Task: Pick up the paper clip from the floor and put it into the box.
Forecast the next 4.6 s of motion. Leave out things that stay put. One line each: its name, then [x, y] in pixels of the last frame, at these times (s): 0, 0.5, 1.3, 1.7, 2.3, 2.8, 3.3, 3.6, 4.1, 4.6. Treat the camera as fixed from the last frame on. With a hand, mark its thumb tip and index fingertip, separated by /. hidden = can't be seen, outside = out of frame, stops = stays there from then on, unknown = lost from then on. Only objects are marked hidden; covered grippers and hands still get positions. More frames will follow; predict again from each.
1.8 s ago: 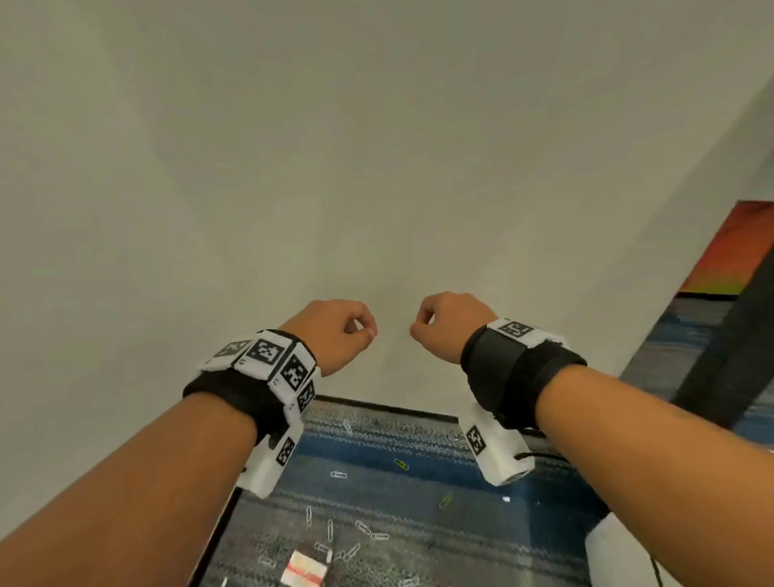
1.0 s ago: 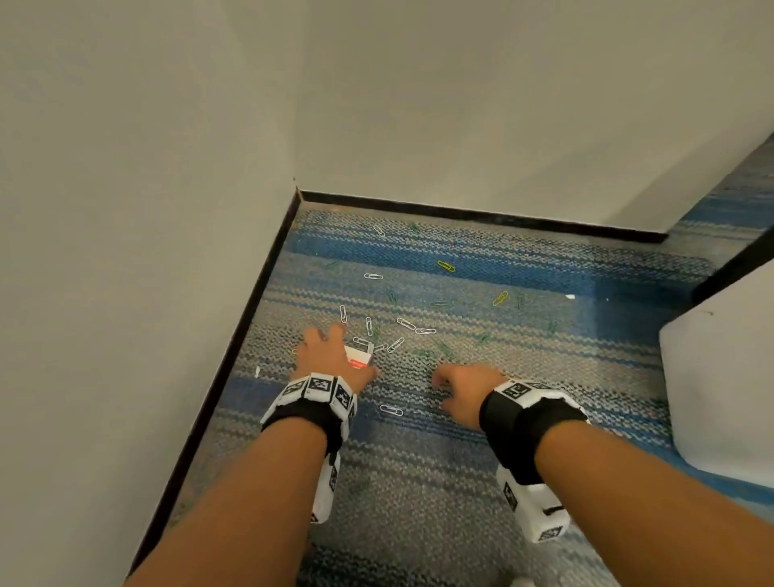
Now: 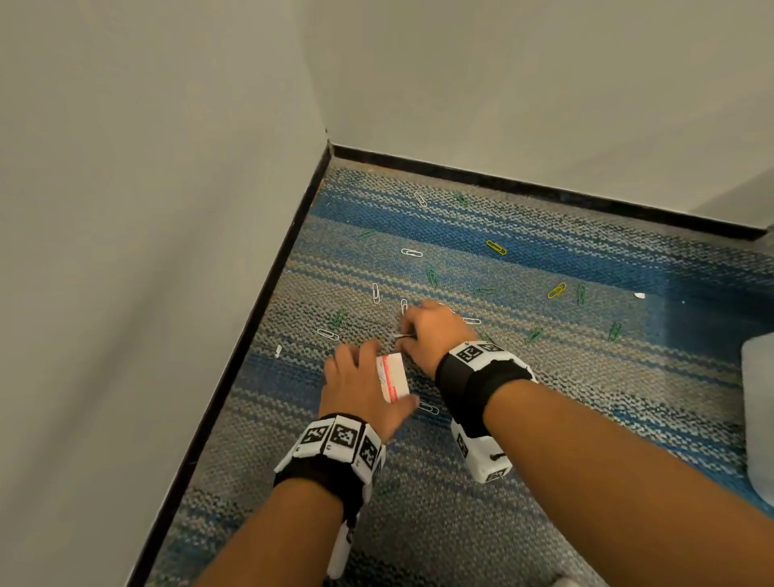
small white cardboard box with red stripe: [393, 376] [400, 386] [353, 437] stops
white paper clip: [427, 330] [427, 330] [427, 330] [427, 330] [427, 330] [411, 308] hidden hidden hidden hidden
green paper clip: [490, 344] [490, 344] [490, 344] [490, 344] [490, 344] [496, 328] hidden hidden hidden hidden
left hand: [414, 399]/[375, 342] [397, 392]/[396, 362] [401, 468]/[405, 452] [411, 470]/[425, 463] [434, 337]/[419, 318] [413, 318]/[410, 315] [414, 327]/[412, 353] [434, 371]/[425, 356] [417, 379]/[416, 378] [320, 425]/[306, 401]
right hand: [398, 341]/[403, 332] [425, 341]/[414, 343] [444, 386]/[434, 380] [511, 355]/[516, 368] [512, 344]/[518, 339] [494, 327]/[501, 332] [464, 338]/[469, 336] [469, 340]/[472, 343] [484, 364]/[475, 354] [360, 456]/[348, 399]

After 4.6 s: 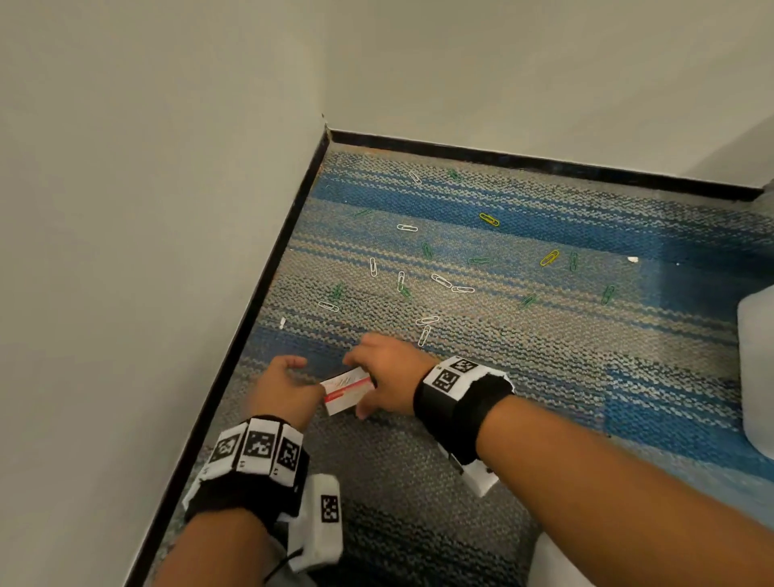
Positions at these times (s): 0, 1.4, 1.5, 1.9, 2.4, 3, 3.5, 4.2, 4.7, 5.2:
small white cardboard box with red stripe: [346, 390] [479, 368] [479, 367] [477, 356] [479, 354] [494, 359] [497, 364] stops
left hand: [321, 388]/[308, 367] [468, 385]/[450, 342] [467, 386]/[450, 344] [472, 386]/[445, 341] [490, 363]/[462, 350] [489, 361]/[461, 382] [471, 359]/[453, 377] [480, 340]/[493, 321] [478, 328]/[489, 316] [445, 350]/[454, 338]
right hand: [358, 413]/[347, 364] [478, 384]/[483, 355] [478, 381]/[486, 355] [481, 318]/[487, 310] [497, 319]/[489, 317] [502, 359]/[507, 336] [526, 355]/[525, 345] [530, 325]/[508, 335] [570, 312]/[502, 326] [562, 320]/[511, 350]

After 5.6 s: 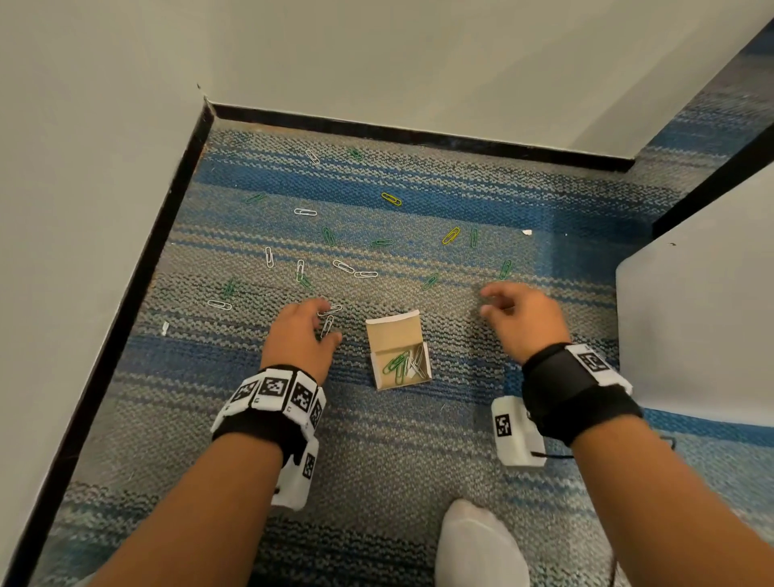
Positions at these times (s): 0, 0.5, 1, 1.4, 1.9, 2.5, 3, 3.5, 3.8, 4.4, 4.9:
left hand: [337, 327]/[329, 303] [325, 315]/[323, 318] [335, 322]/[328, 318] [333, 316]/[329, 303] [301, 284]/[304, 281] [313, 266]/[298, 267] [297, 257]/[298, 259] [312, 266]/[314, 285] [316, 272]/[316, 301] [382, 317]/[388, 314] [386, 339]/[382, 318]
right hand: [482, 308]/[477, 295] [430, 289]/[426, 284] [417, 279]/[407, 276] [363, 284]/[364, 270] [396, 227]/[383, 225] [350, 240]/[347, 238] [338, 234]/[325, 231] [346, 222]/[355, 220] [423, 231]/[408, 225] [405, 305]/[411, 282] [413, 335]/[419, 313]

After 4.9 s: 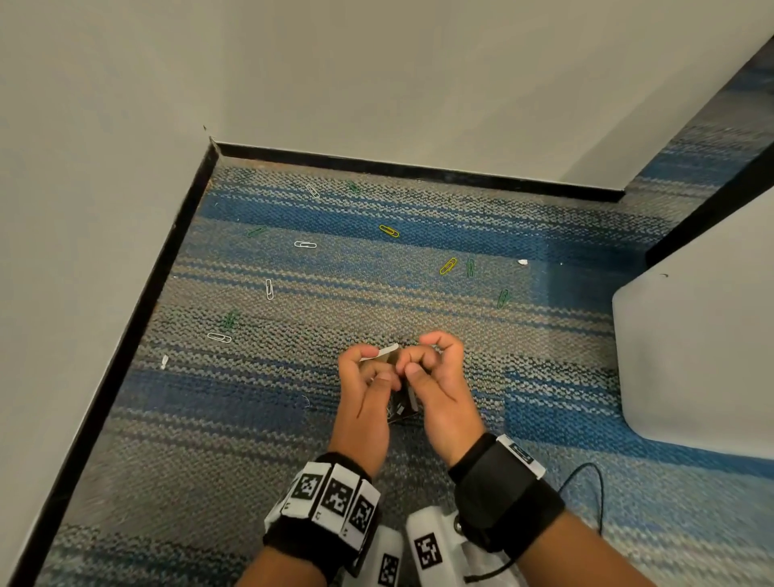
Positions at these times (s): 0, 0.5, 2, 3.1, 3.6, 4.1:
yellow paper clip: [389, 230] [389, 230] [389, 230] [389, 230] [387, 229] [431, 279]
white paper clip: [270, 288] [270, 288] [270, 288] [270, 288] [269, 290] [298, 316]
left hand: [384, 374]/[381, 352] [359, 370]/[359, 349] [224, 347]/[220, 349] [252, 284]/[250, 284] [260, 286]/[256, 292] [302, 315]/[316, 311]
right hand: [412, 369]/[418, 347] [431, 373]/[414, 334] [501, 305]/[486, 297] [446, 281]/[449, 273] [388, 232]/[393, 222] [424, 288]/[431, 279]

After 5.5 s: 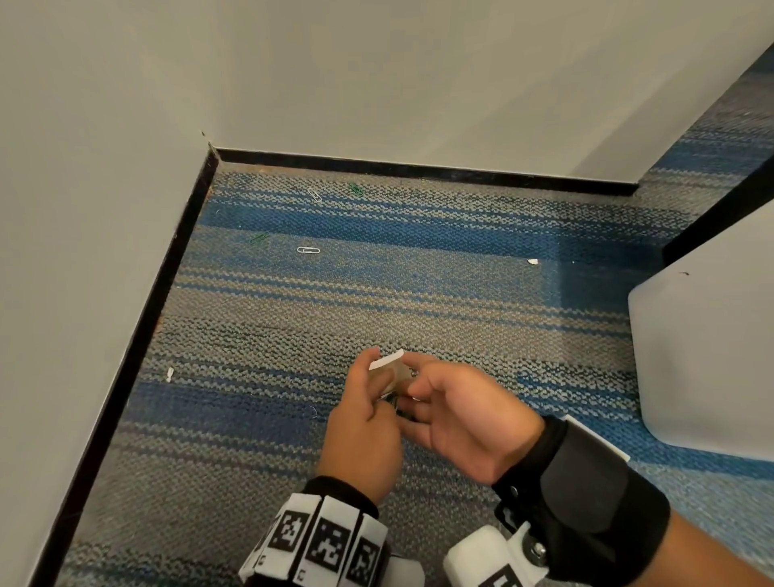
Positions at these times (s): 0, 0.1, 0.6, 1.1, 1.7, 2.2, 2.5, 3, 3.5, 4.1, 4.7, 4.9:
left hand: [379, 403]/[386, 341] [379, 400]/[386, 340] [369, 337]/[380, 327] [278, 284]/[282, 261] [269, 266]/[272, 256] [257, 252]/[259, 245] [261, 244]/[257, 249] [300, 259]/[302, 256] [271, 281]/[281, 287] [362, 388]/[388, 373] [377, 403]/[387, 354] [379, 410]/[386, 346]
right hand: [408, 396]/[379, 375] [415, 394]/[391, 354] [456, 327]/[440, 310] [463, 237]/[451, 223] [358, 196]/[350, 191] [308, 194]/[317, 179] [322, 199]/[326, 182] [333, 195]/[329, 201] [380, 250]/[379, 271] [438, 393]/[416, 387] [408, 397]/[384, 347] [418, 395]/[388, 352]

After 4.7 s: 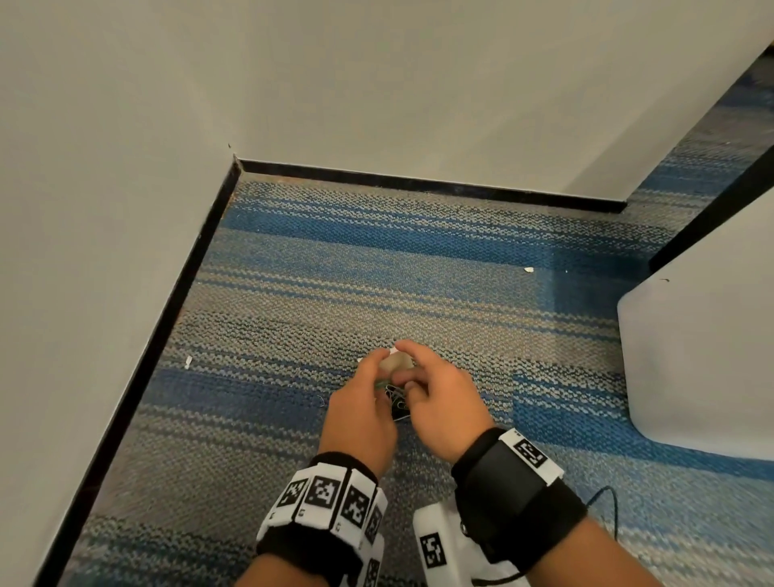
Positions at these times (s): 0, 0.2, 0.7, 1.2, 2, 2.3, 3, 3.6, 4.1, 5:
small white cardboard box with red stripe: [398, 385] [398, 385] [398, 385] [393, 389] [397, 392] [396, 391] [397, 398] [423, 114] hidden hidden
left hand: [382, 389]/[392, 345] [384, 394]/[392, 335] [400, 442]/[358, 362] [389, 417]/[378, 370] [394, 411]/[383, 370] [393, 414]/[380, 370] [388, 397]/[382, 373] [394, 150]/[386, 94] unknown
right hand: [410, 384]/[390, 339] [420, 383]/[393, 342] [408, 354]/[398, 330] [406, 397]/[396, 384] [404, 408]/[399, 388] [405, 405]/[398, 386] [404, 420]/[400, 391] [461, 144]/[474, 59] unknown

